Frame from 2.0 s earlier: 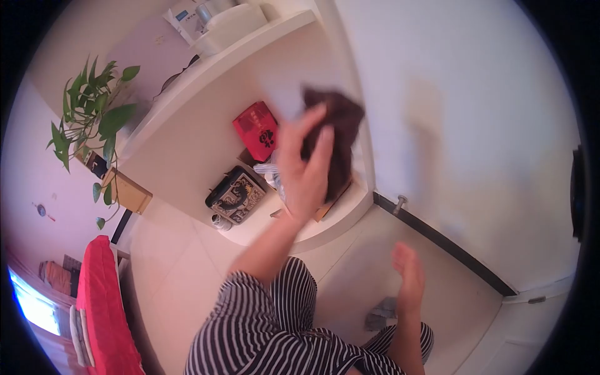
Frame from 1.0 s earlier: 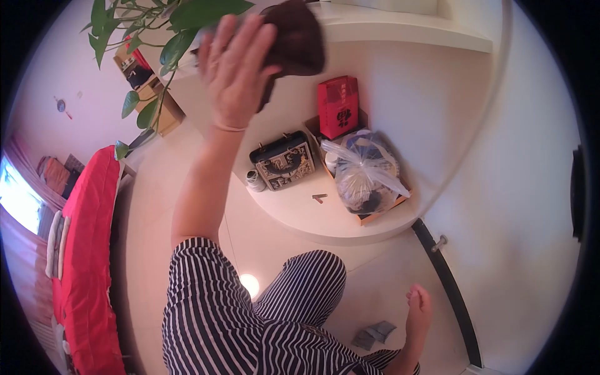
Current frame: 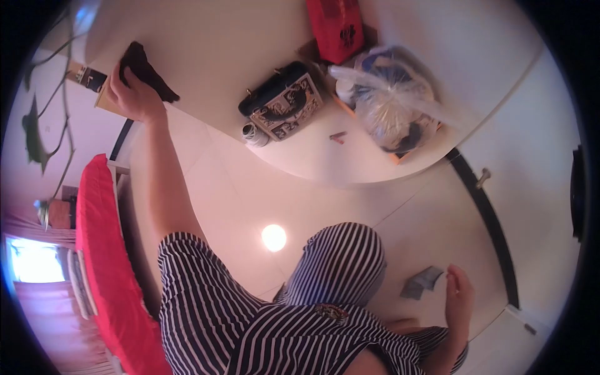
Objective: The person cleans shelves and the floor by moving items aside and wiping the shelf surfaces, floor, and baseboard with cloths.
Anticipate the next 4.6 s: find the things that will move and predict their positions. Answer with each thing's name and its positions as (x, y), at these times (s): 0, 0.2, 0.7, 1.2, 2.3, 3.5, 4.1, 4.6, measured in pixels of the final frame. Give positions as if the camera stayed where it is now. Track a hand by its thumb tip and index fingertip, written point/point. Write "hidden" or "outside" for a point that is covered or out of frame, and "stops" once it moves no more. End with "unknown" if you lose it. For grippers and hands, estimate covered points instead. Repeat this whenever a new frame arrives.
dark brown cloth: (145, 70) (151, 61) (220, 109) (164, 49) (200, 78) (236, 63) outside (260, 56)
left hand: (129, 69)/(120, 65) (143, 53)/(138, 40) (234, 117)/(231, 103) (161, 56)/(165, 38) (213, 87)/(214, 70) (237, 75)/(254, 64) outside (257, 66)/(272, 50)
right hand: (452, 278)/(452, 269) (442, 278)/(442, 269) (432, 277)/(434, 266) (433, 284)/(435, 270) (438, 301)/(443, 290) (428, 280)/(431, 264) (428, 283)/(431, 268) (424, 307)/(433, 282)

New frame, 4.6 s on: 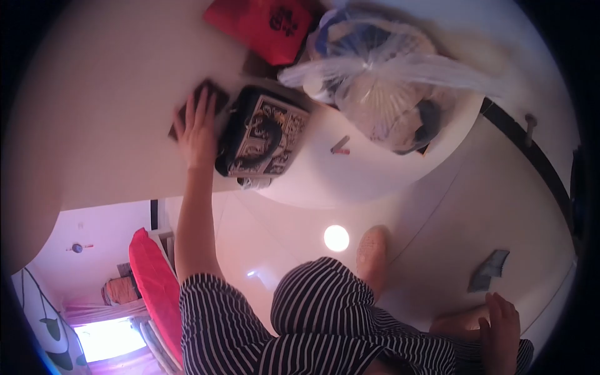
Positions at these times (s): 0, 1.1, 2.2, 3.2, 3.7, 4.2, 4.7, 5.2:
dark brown cloth: (199, 108) (201, 85) (187, 33) outside (196, 36) (212, 52) (190, 143) (180, 131)
left hand: (203, 120)/(207, 94) (209, 96)/(220, 71) (207, 30)/(202, 8) outside (220, 31)/(212, 10) (240, 44)/(235, 36) (198, 152)/(205, 130) (180, 135)/(177, 108)
right hand: (480, 329)/(490, 299) (496, 320)/(499, 292) (496, 323)/(503, 297) (483, 321)/(492, 295) (494, 306)/(499, 282) (487, 322)/(494, 295) (490, 315)/(496, 291) (485, 324)/(491, 295)

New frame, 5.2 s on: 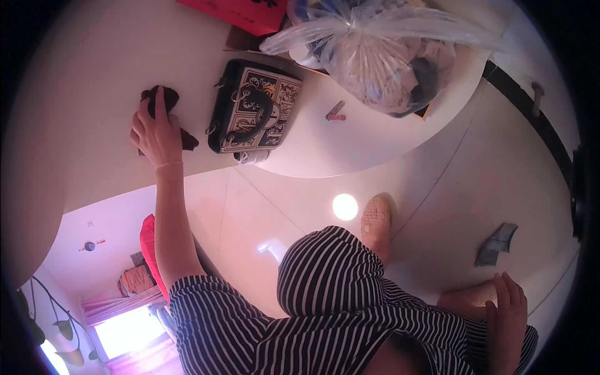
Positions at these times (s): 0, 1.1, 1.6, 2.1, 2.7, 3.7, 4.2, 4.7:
dark brown cloth: (166, 112) (171, 121) (172, 120) (111, 93) (197, 166) (292, 168) (283, 162) (280, 161)
small white cylinder wrapped in cord: (251, 157) (251, 157) (251, 157) (251, 157) (251, 157) (251, 157) (246, 160) (240, 169)
left hand: (166, 117)/(160, 91) (164, 122)/(162, 92) (165, 120)/(161, 92) (106, 78)/(89, 68) (200, 167)/(202, 150) (278, 170)/(269, 164) (257, 154)/(241, 158) (246, 166)/(234, 168)
right hand: (493, 311)/(501, 278) (487, 308)/(494, 279) (485, 315)/(493, 283) (483, 311)/(489, 279) (480, 302)/(486, 272) (437, 216)/(429, 196) (296, 194)/(286, 172) (282, 174)/(274, 156)

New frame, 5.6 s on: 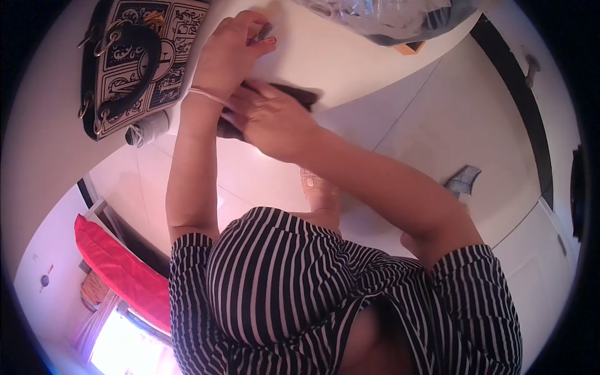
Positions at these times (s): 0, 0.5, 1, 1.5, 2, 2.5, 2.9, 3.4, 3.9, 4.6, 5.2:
dark brown cloth: (267, 101) (301, 75) (261, 40) (291, 79) (287, 81) (259, 60) (189, 60) (232, 24) (346, 61) (439, 53) (457, 14)
black and cream patterned handbag: (142, 66) (142, 66) (142, 66) (142, 66) (141, 67) (79, 115) (72, 111) (121, 60) (146, 42) (128, 59) (128, 59)
red and silver nail clipper: (262, 34) (184, 124) (188, 110) (192, 121) stops
left hand: (268, 42)/(257, 21) (199, 120)/(190, 117) (202, 110)/(191, 108) (131, 114)/(102, 117) (133, 103)/(101, 98) (42, 166)/(35, 178) (36, 193)/(46, 199) (76, 119)/(74, 134) (109, 94)/(97, 102) (255, 74)/(263, 54) (284, 73)/(300, 53)
right hand: (246, 126)/(229, 110) (312, 111)/(292, 85) (261, 42)/(248, 25) (290, 111)/(279, 85) (280, 108)/(267, 83) (253, 72)/(234, 59) (177, 79)/(168, 79) (230, 31)/(232, 20) (316, 72)/(306, 45) (446, 75)/(433, 55) (457, 43)/(452, 21)

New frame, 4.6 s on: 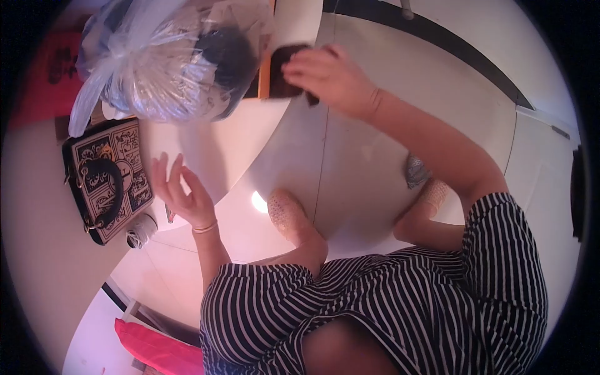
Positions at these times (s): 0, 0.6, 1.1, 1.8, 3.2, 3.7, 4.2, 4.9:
dark brown cloth: (292, 71) (289, 26) (275, 89) (229, 130) (208, 139) (255, 190) (276, 191) (239, 202)
left hand: (181, 169)/(177, 157) (204, 156)/(205, 139) (192, 162)/(183, 146) (192, 162)/(191, 149) (163, 192)/(155, 184) (255, 199)/(249, 170) (239, 193)/(247, 177) (214, 204)/(207, 188)
right hand: (309, 82)/(289, 77) (305, 48)/(290, 34) (278, 122)/(268, 99) (229, 149)/(221, 136) (195, 179)/(195, 181) (265, 185)/(254, 189) (274, 161)/(276, 169) (239, 204)/(222, 174)

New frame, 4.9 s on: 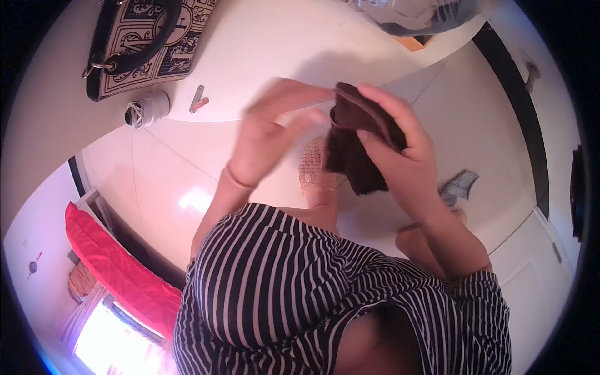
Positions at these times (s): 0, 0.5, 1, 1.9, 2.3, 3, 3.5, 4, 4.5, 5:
dark brown cloth: (361, 136) (265, 40) (360, 52) (473, 57) (481, 42) (398, 98) (231, 171) (165, 126) (187, 125) (176, 126)
red and silver nail clipper: (199, 100) (198, 90) (192, 85) (249, 46) stops
left hand: (308, 116)/(310, 92) (207, 94)/(196, 94) (189, 93)/(185, 94) (283, 38)/(276, 14) (304, 45)/(311, 24) (296, 80)/(307, 64) (212, 159)/(229, 150) (142, 112)/(153, 92) (162, 108)/(177, 90) (166, 106)/(177, 87)
right hand: (358, 138)/(362, 90) (235, 72)/(217, 56) (330, 66)/(307, 35) (468, 79)/(458, 62) (479, 52)/(474, 29) (401, 117)/(403, 84) (286, 192)/(278, 166) (338, 178)/(330, 166) (307, 167)/(293, 155) (271, 170)/(259, 163)

